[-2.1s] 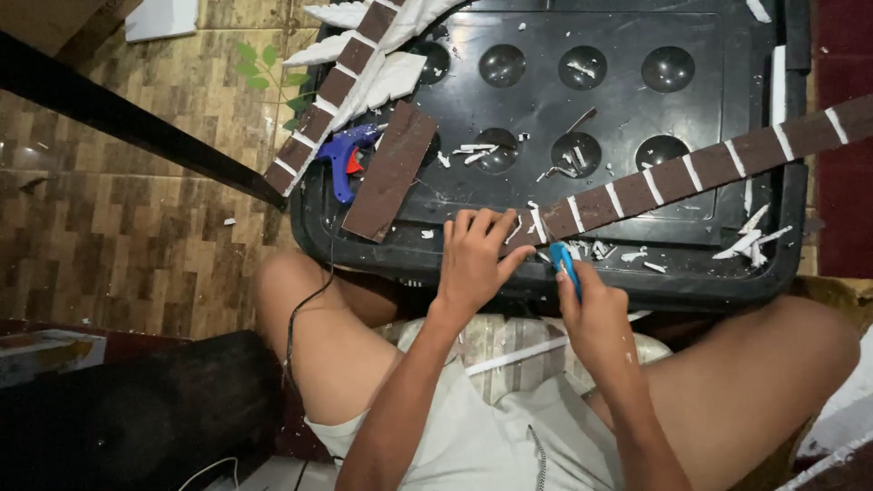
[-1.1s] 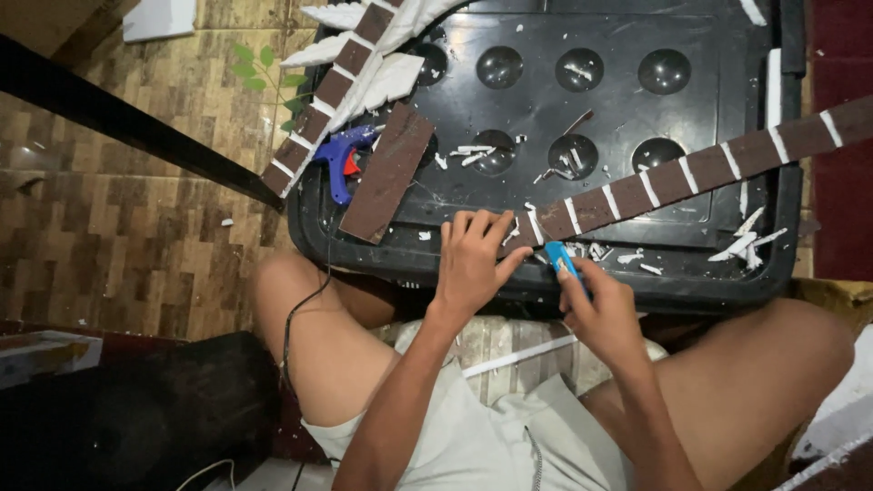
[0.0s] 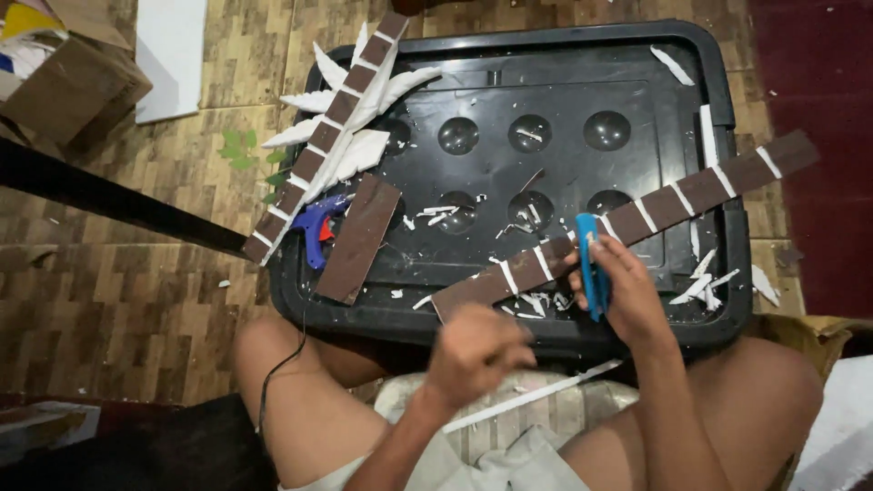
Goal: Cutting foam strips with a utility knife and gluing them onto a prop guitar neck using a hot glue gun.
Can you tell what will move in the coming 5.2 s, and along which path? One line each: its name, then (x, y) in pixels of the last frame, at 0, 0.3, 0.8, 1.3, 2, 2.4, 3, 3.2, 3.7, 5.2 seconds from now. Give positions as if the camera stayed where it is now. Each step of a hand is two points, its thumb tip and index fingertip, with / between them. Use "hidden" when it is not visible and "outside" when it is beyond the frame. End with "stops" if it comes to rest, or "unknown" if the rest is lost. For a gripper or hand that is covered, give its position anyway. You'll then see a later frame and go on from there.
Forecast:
long brown guitar neck strip with white frets: (628, 224) (589, 197) (573, 169) (568, 143) (682, 229) (677, 240) (675, 239) stops
light blue utility knife: (589, 262) (630, 253) (668, 255) (654, 280) (555, 311) (548, 311) (548, 311) (549, 310) (550, 309) (560, 321)
left hand: (535, 358)/(526, 341) (469, 304)/(442, 271) (470, 298)/(438, 266) (476, 295)/(443, 258) (506, 284)/(500, 249) stops
right hand: (596, 250)/(584, 243) (642, 235)/(624, 229) (685, 238)/(663, 231) (652, 245)/(645, 257) (540, 274)/(532, 291) (534, 276)/(530, 302) (534, 275)/(529, 300) (536, 274)/(530, 297) (536, 274)/(532, 299) (542, 288)/(543, 316)

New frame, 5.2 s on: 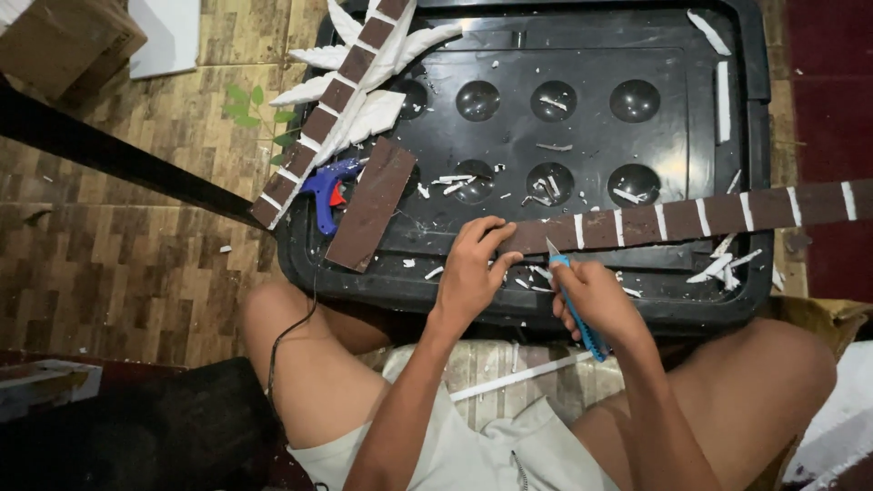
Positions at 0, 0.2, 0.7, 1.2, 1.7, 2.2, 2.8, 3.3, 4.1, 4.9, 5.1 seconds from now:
light blue utility knife: (574, 301) (574, 304) (577, 312) (579, 314) (583, 323) (564, 288) (551, 284) (550, 284) (549, 284) (553, 295) (554, 298)
right hand: (558, 267)/(556, 296) (558, 272)/(557, 300) (558, 279)/(559, 307) (561, 280)/(562, 308) (564, 292)/(564, 316) (549, 274)/(551, 280) (536, 265)/(546, 273) (537, 263)/(545, 279) (537, 264)/(537, 287) (542, 274)/(539, 290) (543, 277)/(544, 291)

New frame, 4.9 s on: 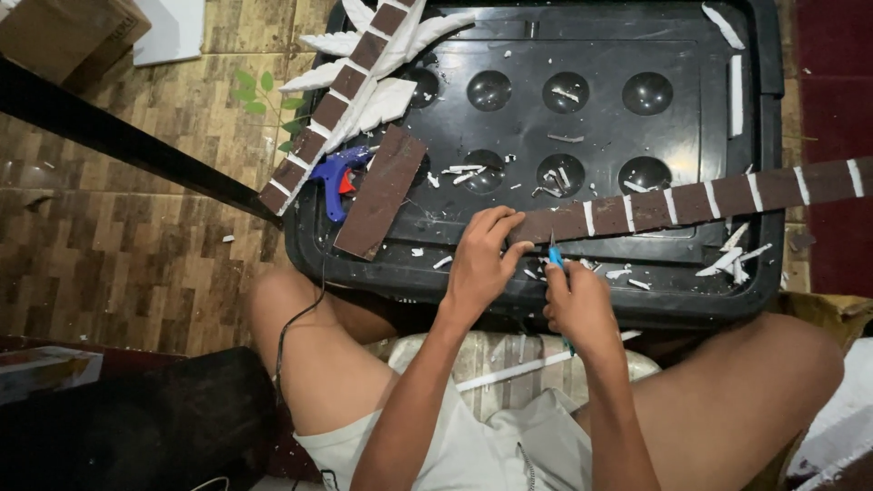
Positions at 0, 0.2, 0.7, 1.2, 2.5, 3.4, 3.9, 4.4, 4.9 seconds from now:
light blue utility knife: (562, 288) (563, 291) (565, 298) (580, 276) (586, 277) (586, 272) (586, 275) (581, 263) (590, 277)
right hand: (551, 267)/(548, 283) (552, 270)/(552, 285) (556, 280)/(554, 291) (588, 246)/(569, 259) (589, 246)/(575, 251) (592, 245)/(575, 250) (589, 248)/(573, 254) (578, 234)/(570, 243) (590, 247)/(579, 259)

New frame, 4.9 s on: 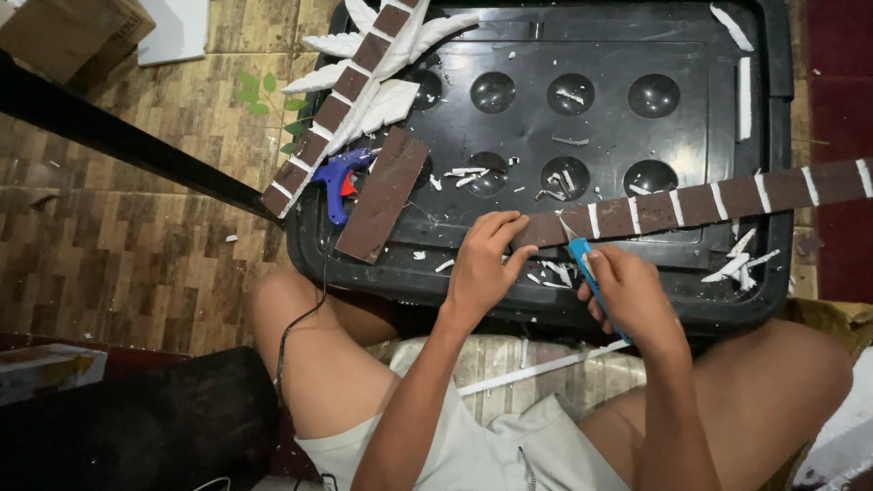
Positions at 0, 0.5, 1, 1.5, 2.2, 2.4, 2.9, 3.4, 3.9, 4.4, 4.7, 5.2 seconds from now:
light blue utility knife: (595, 285) (594, 292) (591, 302) (601, 291) (609, 274) (608, 272) (607, 273) (605, 275) (604, 274) (604, 275) (606, 275) (598, 283)
left hand: (534, 248)/(526, 219) (533, 248)/(524, 219) (536, 248)/(526, 219) (536, 248)/(527, 219) (561, 246)/(557, 226) (563, 240)/(558, 233) (549, 222)/(548, 217) (517, 192)/(517, 184) (548, 216)/(548, 209) (547, 214)/(555, 195) (545, 206)/(556, 194) (536, 255)/(534, 217)
right hand: (595, 254)/(583, 266) (589, 265)/(580, 294) (591, 275)/(574, 281) (609, 257)/(585, 286) (614, 243)/(607, 226) (614, 242)/(605, 224) (614, 241)/(605, 222) (609, 242)/(602, 223) (609, 242)/(601, 224) (607, 243)/(601, 226) (608, 243)/(601, 227) (596, 253)/(591, 242)

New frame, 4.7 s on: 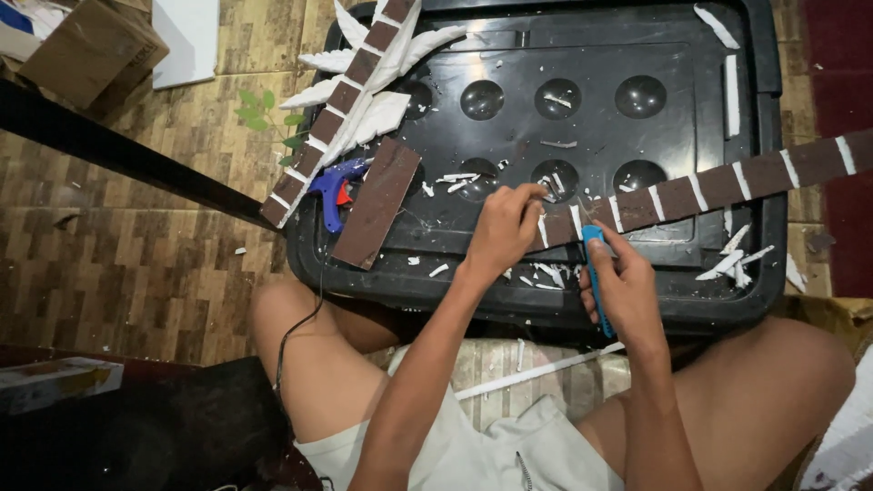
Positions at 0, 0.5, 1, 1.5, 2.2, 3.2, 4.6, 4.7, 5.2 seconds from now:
long brown guitar neck strip with white frets: (694, 192) (692, 192) (691, 194) (688, 194) (684, 193) (685, 193) (678, 186) stops
light blue utility knife: (597, 274) (591, 282) (575, 294) (569, 280) stops
left hand: (536, 207)/(546, 195) (529, 256)/(524, 218) (534, 257)/(528, 218) (533, 258)/(527, 219) (533, 254)/(525, 217) stops
right hand: (597, 242)/(592, 226) (587, 252)/(583, 242) (566, 270)/(560, 281) (556, 262)/(559, 284) (551, 263)/(567, 274) (558, 272)/(568, 290) (554, 267)/(552, 277) stops

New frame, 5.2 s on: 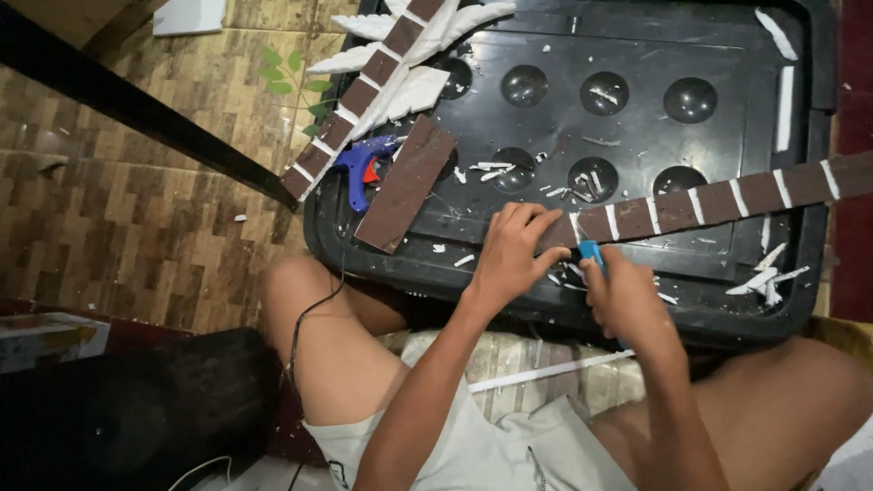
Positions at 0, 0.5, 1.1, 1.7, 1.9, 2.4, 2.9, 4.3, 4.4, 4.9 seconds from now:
long brown guitar neck strip with white frets: (731, 199) (731, 199) (732, 198) (732, 200) (732, 198) (658, 100) (640, 85) (717, 192) (700, 178) (646, 126)
light blue utility knife: (602, 284) (607, 287) (596, 278) (602, 294) (640, 280) (664, 267) (646, 262) (640, 266) (638, 267) (639, 276)
left hand: (565, 253)/(560, 214) (564, 253)/(555, 215) (567, 252)/(558, 217) (563, 251)/(555, 215) (567, 250)/(558, 213) (555, 238)/(538, 224) (547, 227)/(523, 193) (478, 213)/(481, 196) (466, 211)/(470, 198) (445, 210)/(450, 202)
right hand: (584, 266)/(589, 273) (598, 262)/(586, 269) (585, 265)/(583, 275) (591, 265)/(584, 279) (639, 247)/(624, 254) (670, 239)/(661, 241) (640, 239)/(634, 245) (630, 244)/(625, 252) (632, 242)/(622, 255) (658, 249)/(623, 255)

